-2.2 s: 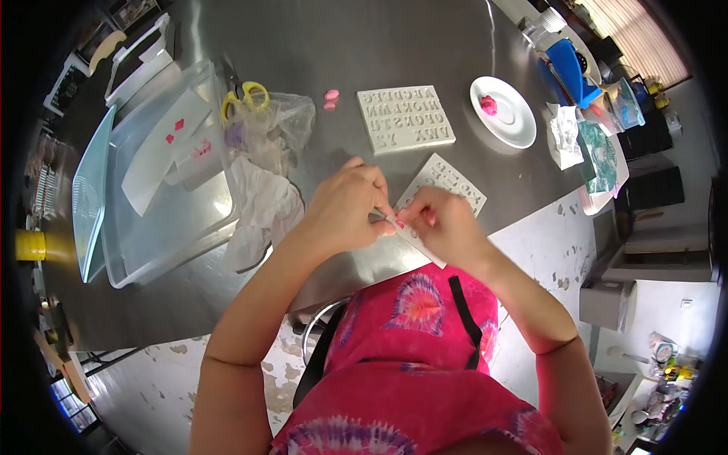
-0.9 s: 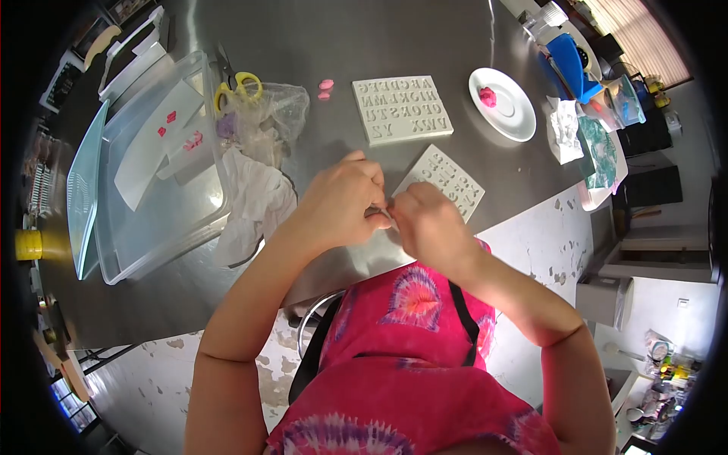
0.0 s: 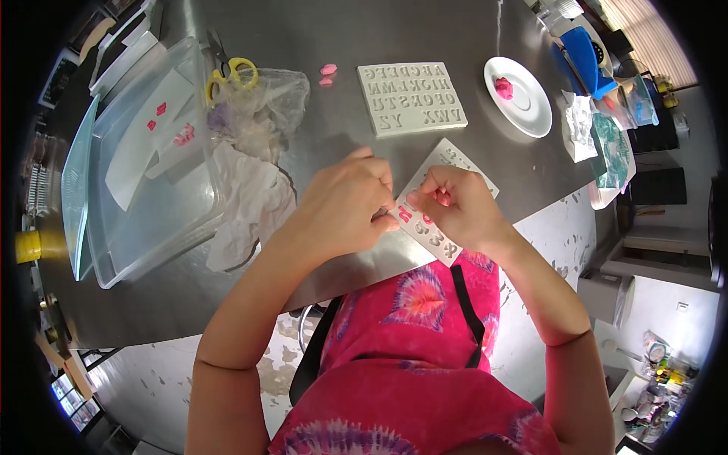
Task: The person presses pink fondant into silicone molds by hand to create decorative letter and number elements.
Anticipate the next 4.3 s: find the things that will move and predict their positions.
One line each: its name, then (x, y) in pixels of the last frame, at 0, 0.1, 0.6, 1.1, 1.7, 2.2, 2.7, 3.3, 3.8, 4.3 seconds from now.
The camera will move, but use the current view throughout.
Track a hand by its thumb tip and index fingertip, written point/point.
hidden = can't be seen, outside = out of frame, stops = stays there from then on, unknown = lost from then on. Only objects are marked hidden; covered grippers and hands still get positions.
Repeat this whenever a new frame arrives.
white silicone lowercase alphabet mold: (445, 200) (445, 200) (445, 200) (445, 200) (445, 200) (451, 201) (444, 199) (450, 190) (459, 196) (459, 196)
kneaded lump of pink fondant: (441, 197) (433, 204) (419, 212) (434, 191) (431, 220) hidden hidden hidden (421, 183) (421, 182)
left hand: (389, 226)/(387, 211) (388, 226)/(387, 211) (388, 227)/(388, 212) (389, 227)/(383, 213) (389, 228)/(385, 213) (400, 237)/(406, 227) (396, 186)/(406, 175) (387, 166)/(392, 149) (413, 180)/(406, 139) (428, 201)/(416, 144)
right hand: (415, 210)/(419, 206) (411, 209)/(416, 207) (408, 206)/(414, 205) (406, 200)/(420, 202) (407, 218)/(420, 220) (500, 176)/(500, 162) (481, 168)/(476, 170) (498, 171)/(492, 170) (437, 173)/(421, 160) (436, 168)/(413, 166)

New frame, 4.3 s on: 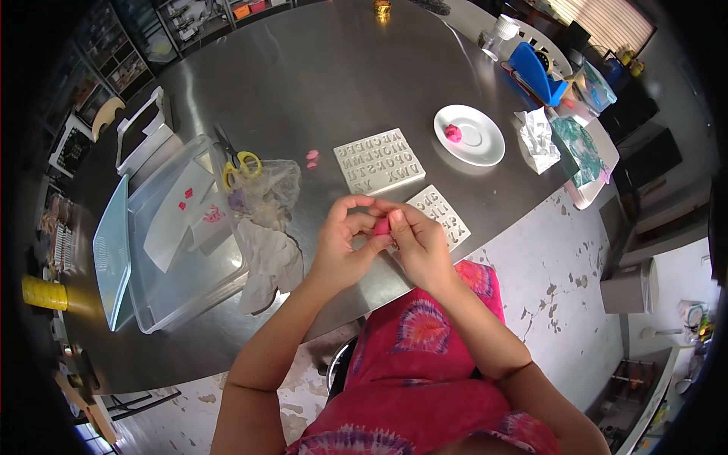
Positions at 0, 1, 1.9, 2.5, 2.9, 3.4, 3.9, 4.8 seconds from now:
kneaded lump of pink fondant: (382, 226) (390, 225) (465, 209) (424, 204) (416, 203) (421, 203) (406, 203) (396, 213)
left hand: (390, 239)/(374, 201) (393, 247)/(380, 197) (390, 209)/(394, 197) (404, 207)/(404, 198) (396, 199)/(391, 203) (391, 201)/(392, 201) (395, 210)/(388, 211) (385, 218)/(383, 212)
right hand: (389, 214)/(376, 216) (392, 230)/(385, 221) (463, 198)/(452, 200) (413, 207)/(412, 199) (405, 206)/(403, 200) (405, 205)/(405, 197) (405, 205)/(404, 199) (401, 211)/(396, 208)

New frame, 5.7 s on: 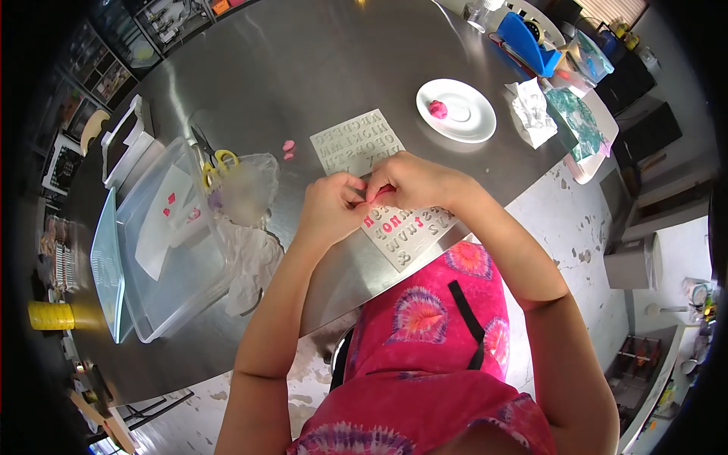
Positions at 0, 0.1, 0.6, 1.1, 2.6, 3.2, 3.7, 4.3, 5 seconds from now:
kneaded lump of pink fondant: (383, 191) (382, 191) (387, 193) (382, 188) (386, 194) (389, 190) (392, 190) (397, 200) (398, 206)
right hand: (380, 205)/(375, 202) (379, 204)/(375, 203) (386, 202)/(381, 199) (384, 200)/(381, 196) (393, 201)/(397, 203) (386, 200)/(386, 193) (386, 202)/(385, 197) (387, 202)/(398, 200) (386, 203)/(396, 202)

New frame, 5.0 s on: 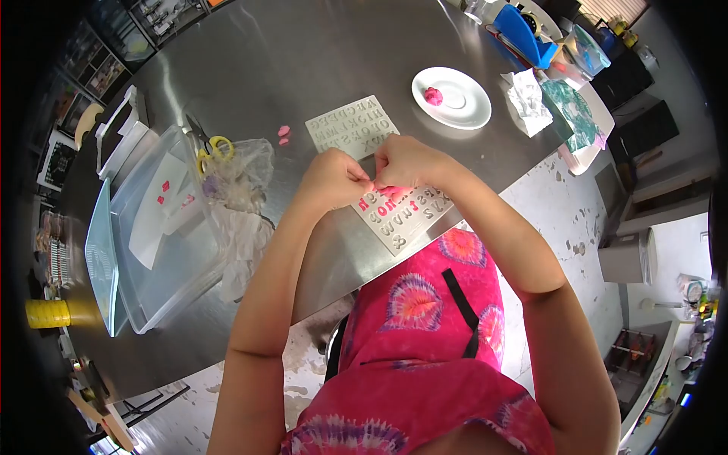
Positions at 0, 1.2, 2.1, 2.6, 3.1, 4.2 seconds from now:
kneaded lump of pink fondant: (392, 190) (389, 184) (392, 188) (391, 186) (415, 180) (390, 166)
right hand: (381, 187)/(391, 186) (384, 189)/(388, 187) (390, 192)/(385, 174) (386, 194)/(381, 172) (398, 191)/(393, 182) (377, 180)/(387, 176)

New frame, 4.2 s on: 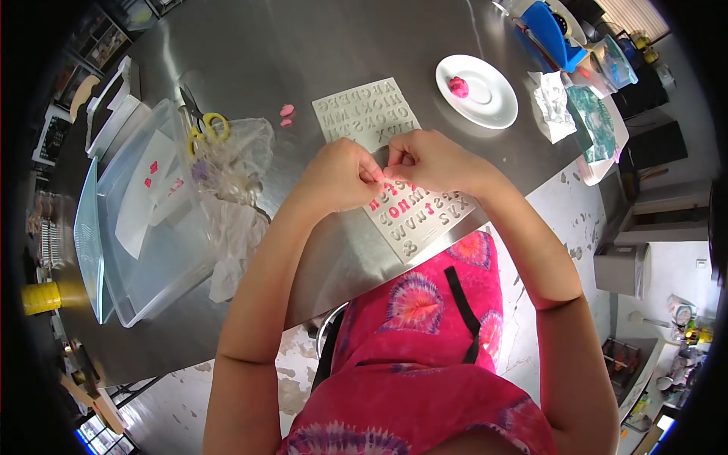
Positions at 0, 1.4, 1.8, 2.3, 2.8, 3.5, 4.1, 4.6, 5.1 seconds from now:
kneaded lump of pink fondant: (407, 163) (412, 166) (407, 172) (408, 171) (413, 170) (405, 177) (414, 169) stops
right hand: (392, 177)/(403, 174) (396, 180)/(401, 178) (393, 188)/(401, 184) (396, 187)/(403, 183) (398, 186)/(406, 182) (406, 187)/(409, 187) (400, 182)/(400, 177) (400, 185)/(405, 185) (406, 182)/(407, 182)

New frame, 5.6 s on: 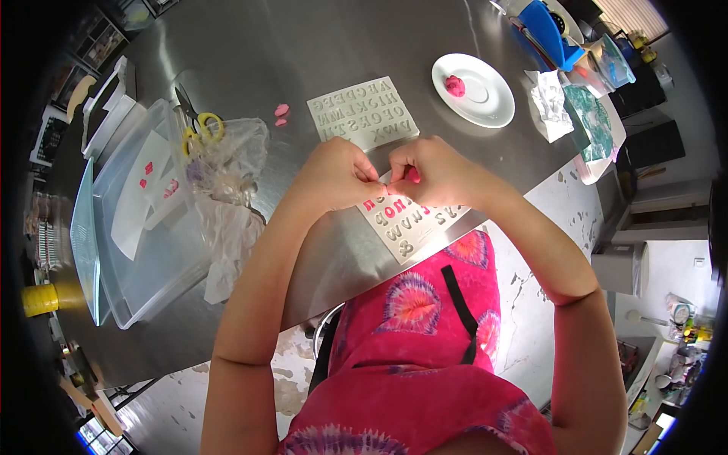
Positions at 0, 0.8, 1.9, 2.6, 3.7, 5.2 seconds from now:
kneaded lump of pink fondant: (413, 174) (412, 179) (410, 180) (401, 162) (361, 130) (359, 141)
left hand: (376, 191)/(372, 184) (376, 190)/(372, 184) (375, 192)/(369, 182) (377, 177)/(376, 171) (373, 140)/(375, 154) (372, 158)/(363, 159)
right hand: (394, 192)/(403, 186) (403, 192)/(404, 191) (401, 194)/(402, 192) (397, 158)/(387, 154) (383, 155)/(387, 146) (393, 185)/(392, 183)

